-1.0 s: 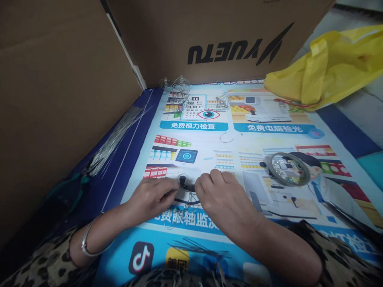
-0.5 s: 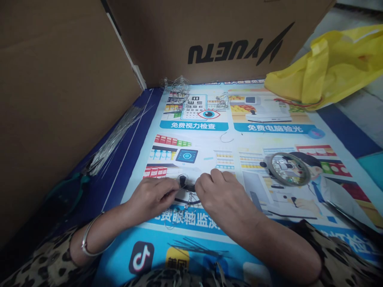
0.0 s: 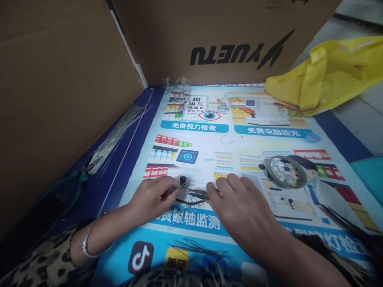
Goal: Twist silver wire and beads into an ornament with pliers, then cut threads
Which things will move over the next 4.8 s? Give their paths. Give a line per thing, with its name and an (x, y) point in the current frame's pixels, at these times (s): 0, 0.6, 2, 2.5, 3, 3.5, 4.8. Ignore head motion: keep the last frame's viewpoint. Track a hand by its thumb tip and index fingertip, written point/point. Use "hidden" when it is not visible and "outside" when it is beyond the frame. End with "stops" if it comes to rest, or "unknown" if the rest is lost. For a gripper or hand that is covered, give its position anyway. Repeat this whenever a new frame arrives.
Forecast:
yellow-handled needle-nose pliers: (206, 195) (195, 209) (198, 207) (198, 207) (199, 208) (201, 209) (211, 196)
silver wire and bead ring ornament: (187, 199) (186, 196) (191, 198) (194, 199) (194, 201) (194, 198) (190, 213)
left hand: (174, 189)/(177, 189) (175, 187)/(182, 185) (187, 189)/(185, 195) (189, 195)/(185, 201) (186, 202)/(188, 201) (181, 189)/(189, 197) (185, 187)/(190, 190)
right hand: (219, 197)/(212, 192) (209, 214)/(201, 205) (208, 205)/(204, 199) (207, 204)/(204, 199) (206, 206)/(206, 207) (207, 204)/(209, 205) (218, 197)/(219, 198)

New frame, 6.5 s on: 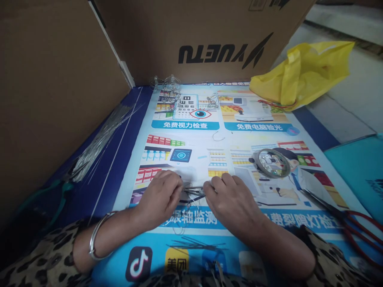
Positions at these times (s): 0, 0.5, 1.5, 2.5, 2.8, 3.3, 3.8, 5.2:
silver wire and bead ring ornament: (186, 210) (185, 211) (186, 212) (183, 213) (183, 213) (184, 214) (183, 213) (178, 213)
left hand: (178, 187)/(182, 192) (180, 187)/(184, 192) (181, 190)/(184, 194) (179, 190)/(181, 196) (179, 191)/(182, 196) (179, 191)/(181, 196) (177, 191)/(178, 197) (174, 190)/(176, 196)
right hand: (212, 190)/(211, 192) (209, 192)/(211, 194) (210, 190)/(211, 195) (210, 192)/(208, 195) (211, 193)/(208, 196) (212, 195)/(209, 198) (211, 194)/(209, 197) (207, 195)/(206, 198)

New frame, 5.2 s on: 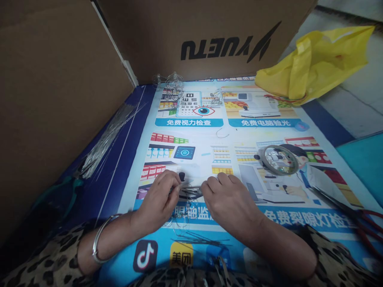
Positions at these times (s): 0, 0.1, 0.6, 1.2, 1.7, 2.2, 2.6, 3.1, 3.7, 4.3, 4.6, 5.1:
yellow-handled needle-nose pliers: (201, 191) (201, 191) (200, 192) (200, 193) (206, 187) (201, 193) (199, 193) (198, 196) (195, 197) stops
silver wire and bead ring ornament: (183, 209) (182, 209) (182, 208) (182, 210) (181, 208) (181, 212) (184, 214) (184, 215) (185, 217) stops
right hand: (211, 191)/(210, 195) (212, 192)/(209, 195) (214, 195)/(208, 194) (215, 195)/(208, 195) (214, 190)/(214, 189) (202, 200)/(210, 199) (200, 199)/(208, 200) (198, 203)/(207, 204) (204, 205)/(204, 206) (207, 212)/(203, 210) (208, 212)/(202, 211) (208, 209)/(206, 211)

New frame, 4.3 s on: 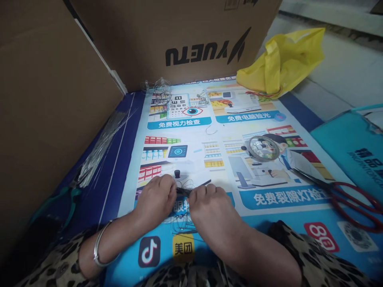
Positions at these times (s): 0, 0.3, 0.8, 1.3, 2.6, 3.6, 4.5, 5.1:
yellow-handled needle-nose pliers: (190, 192) (190, 192) (190, 192) (198, 179) (197, 185) (195, 188) (194, 189) (219, 164)
silver wire and bead ring ornament: (183, 211) (183, 212) (183, 212) (180, 206) (182, 211) (183, 210) (182, 210) (185, 182)
left hand: (172, 185)/(173, 190) (173, 186)/(174, 190) (172, 184)/(174, 189) (173, 185)/(176, 188) (174, 189)/(175, 195) (175, 191)/(176, 197) (174, 190)/(176, 194) (176, 174)/(175, 177)
right hand: (203, 202)/(199, 201) (203, 202)/(199, 202) (204, 199)/(202, 202) (200, 184)/(208, 184) (199, 192)/(207, 189) (201, 194)/(206, 195) (197, 194)/(205, 192) (213, 163)/(218, 161)

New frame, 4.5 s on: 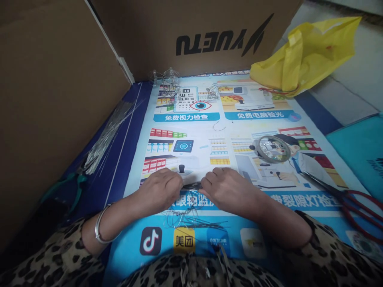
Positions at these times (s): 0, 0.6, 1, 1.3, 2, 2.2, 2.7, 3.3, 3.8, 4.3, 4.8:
yellow-handled needle-nose pliers: (200, 185) (228, 162) (232, 150) (228, 148) stops
silver wire and bead ring ornament: (185, 204) (190, 177) (193, 163) (192, 163) (193, 162) (193, 162) (193, 164) stops
left hand: (178, 184)/(180, 188) (181, 168)/(180, 171) (196, 146)/(194, 149) (194, 146)/(194, 149) (175, 155)/(180, 152) (175, 160)/(185, 152) (183, 163)/(189, 154) (187, 160)/(188, 157) (187, 159)/(190, 160) stops
right hand: (201, 190)/(209, 189) (219, 161)/(224, 159) (225, 152)/(225, 148) (224, 152)/(223, 145) (209, 149)/(199, 147) (216, 155)/(201, 149) (210, 161)/(200, 150) (203, 163)/(197, 154) (198, 161)/(194, 157) (197, 160)/(197, 162) (201, 162)/(195, 158)

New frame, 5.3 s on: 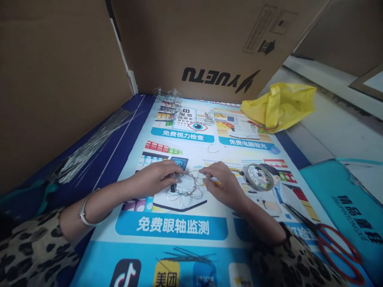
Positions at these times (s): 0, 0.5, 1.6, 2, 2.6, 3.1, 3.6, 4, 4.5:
silver wire and bead ring ornament: (187, 186) (186, 186) (186, 184) (185, 185) (184, 184) (184, 184) (187, 182) (182, 167) (199, 130)
left hand: (176, 178)/(185, 174) (164, 176)/(166, 182) (186, 170)/(188, 174) (187, 171)/(188, 173) (184, 166)/(184, 167) (181, 171)/(184, 166) (185, 175)/(189, 178) (189, 155)/(189, 159) (202, 126)/(201, 130)
right hand: (208, 178)/(200, 173) (209, 186)/(204, 186) (205, 200)/(198, 197) (205, 200)/(198, 198) (204, 198)/(198, 196) (200, 195)/(194, 193) (200, 197)/(195, 194) (202, 201)/(195, 199) (200, 205)/(198, 207)

